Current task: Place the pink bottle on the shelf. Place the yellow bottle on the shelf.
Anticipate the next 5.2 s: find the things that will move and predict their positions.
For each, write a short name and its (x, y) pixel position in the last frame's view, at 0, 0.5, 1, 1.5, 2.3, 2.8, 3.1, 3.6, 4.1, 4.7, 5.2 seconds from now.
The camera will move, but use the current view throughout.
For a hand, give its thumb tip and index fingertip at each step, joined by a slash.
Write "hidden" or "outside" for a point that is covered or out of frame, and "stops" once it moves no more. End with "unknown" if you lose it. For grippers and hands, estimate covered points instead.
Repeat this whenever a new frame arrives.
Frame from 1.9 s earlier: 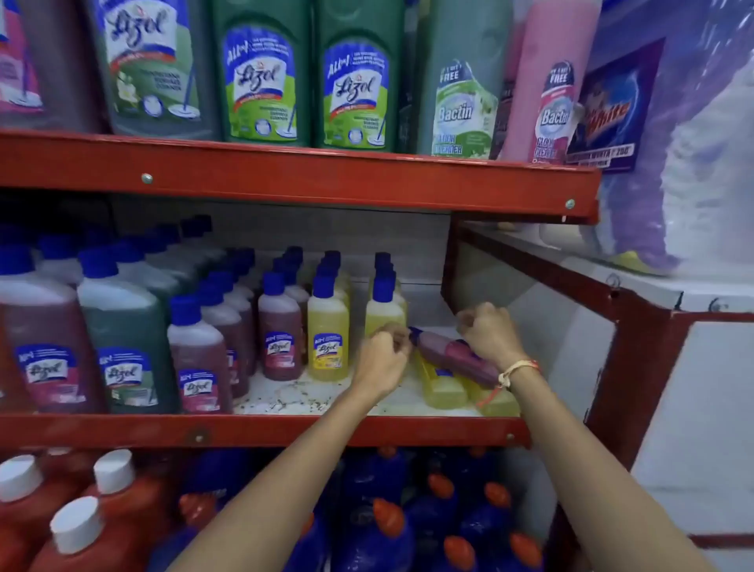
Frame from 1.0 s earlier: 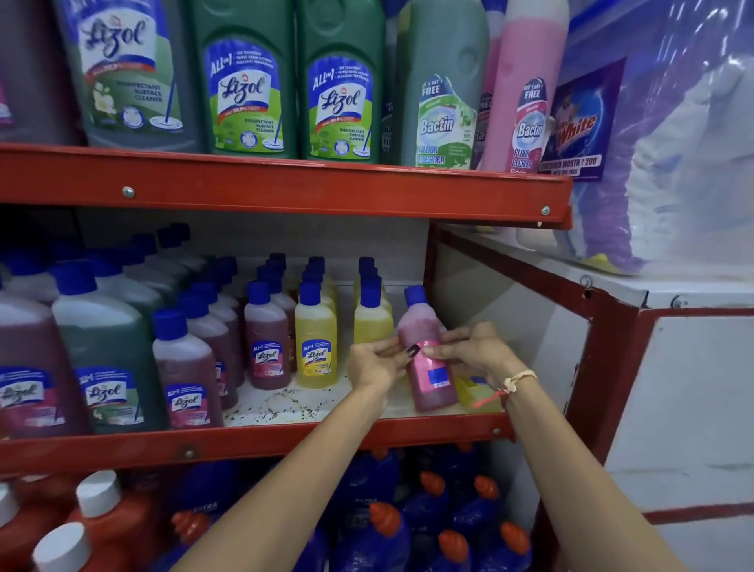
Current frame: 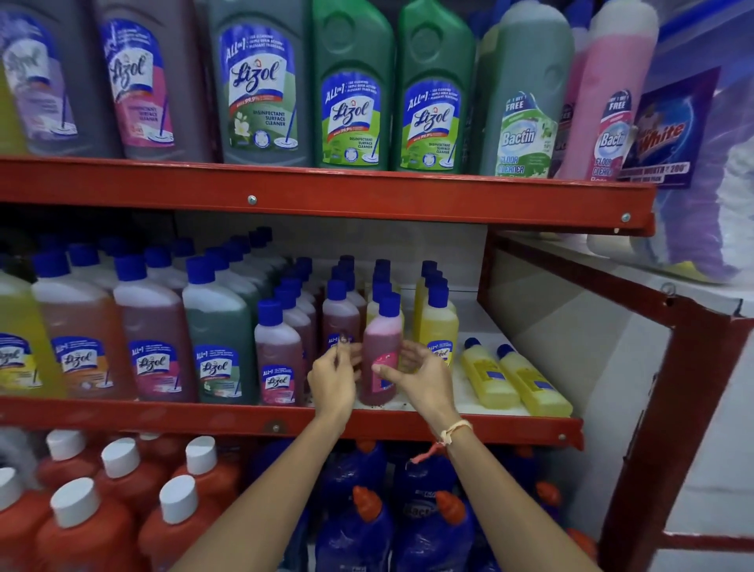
small pink Lizol bottle with blue cap: (382, 353) (380, 348) (368, 347) (344, 347) stops
small yellow Lizol bottle with blue cap: (488, 376) (488, 376) (488, 376) (488, 376) (488, 376) (499, 365) (478, 356) (423, 354) (416, 354) (393, 351) (389, 349)
left hand: (344, 343)/(360, 345) (341, 358)/(369, 363) (340, 359)/(357, 359) (318, 367)/(339, 381) (469, 381)/(469, 388) (496, 388)/(477, 375) (461, 395)/(453, 374) (419, 391)/(406, 366) (387, 397)/(401, 375) (387, 401)/(382, 366) (391, 396)/(384, 368)
right hand: (372, 369)/(396, 346) (365, 373)/(391, 355) (366, 373)/(377, 352) (356, 374)/(365, 351) (512, 371)/(516, 363) (488, 375)/(500, 373) (469, 367)/(487, 358) (419, 369)/(440, 349) (396, 362)/(427, 358) (400, 363)/(405, 345) (398, 361)/(405, 342)

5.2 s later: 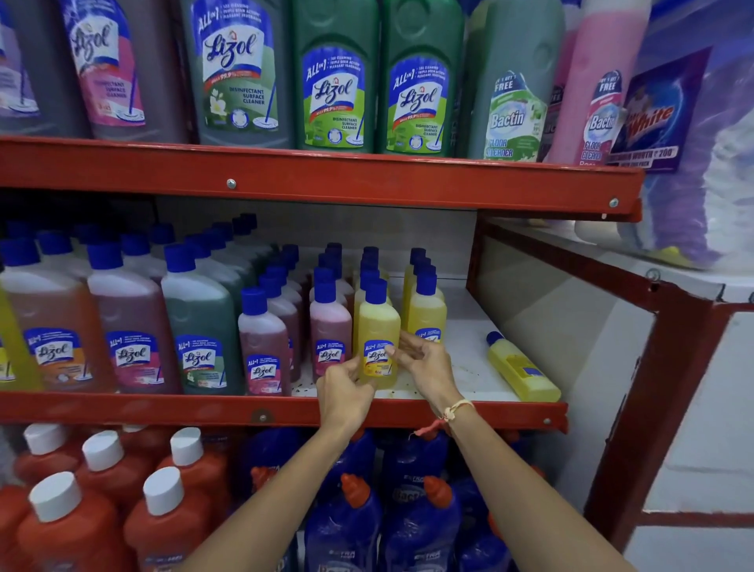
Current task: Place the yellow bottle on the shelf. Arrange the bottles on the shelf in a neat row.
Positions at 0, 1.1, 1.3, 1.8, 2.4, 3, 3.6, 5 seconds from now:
small pink Lizol bottle with blue cap: (330, 336) (330, 336) (330, 336) (330, 336) (330, 336) (330, 336) (330, 336) (313, 346)
small yellow Lizol bottle with blue cap: (522, 369) (502, 364) (488, 348) (446, 343) (439, 342) (429, 339) stops
left hand: (379, 385)/(372, 357) (482, 379)/(484, 372) (478, 372)/(465, 361) (429, 365)/(422, 350) (411, 369)/(422, 363) (400, 379)/(408, 358) (319, 368)/(326, 347) (278, 370)/(306, 387)
right hand: (386, 349)/(393, 331) (501, 367)/(511, 372) (491, 353)/(489, 346) (452, 357)/(458, 340) (426, 353)/(448, 337) (438, 363)/(433, 336) (383, 351)/(372, 344) (330, 347)/(336, 376)

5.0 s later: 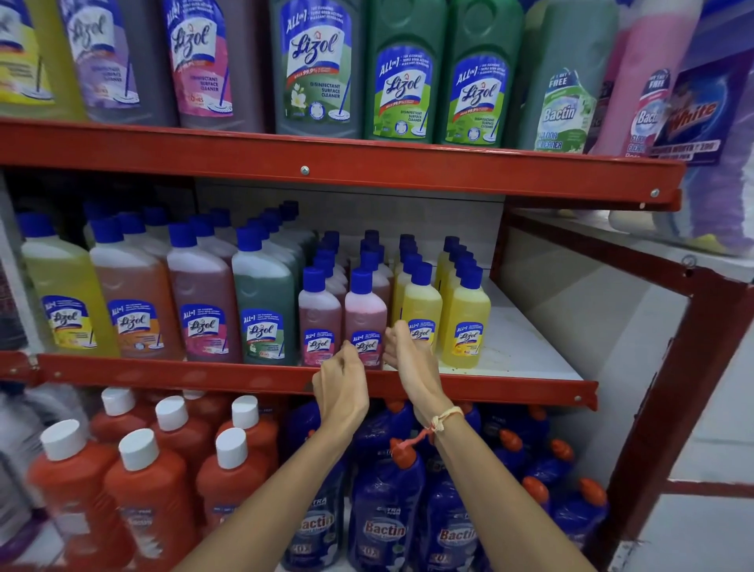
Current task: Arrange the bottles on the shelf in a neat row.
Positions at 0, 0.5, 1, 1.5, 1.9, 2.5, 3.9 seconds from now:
left hand: (342, 341)/(362, 359) (349, 341)/(360, 351) (418, 331)/(404, 321) (410, 336)/(428, 349) (408, 339)/(411, 342) (440, 367)/(434, 345) (461, 336)/(479, 363)
right hand: (390, 321)/(387, 349) (399, 317)/(393, 347) (447, 327)/(431, 337) (448, 326)/(440, 347) (450, 331)/(446, 356) (488, 337)/(468, 361) (508, 333)/(484, 353)

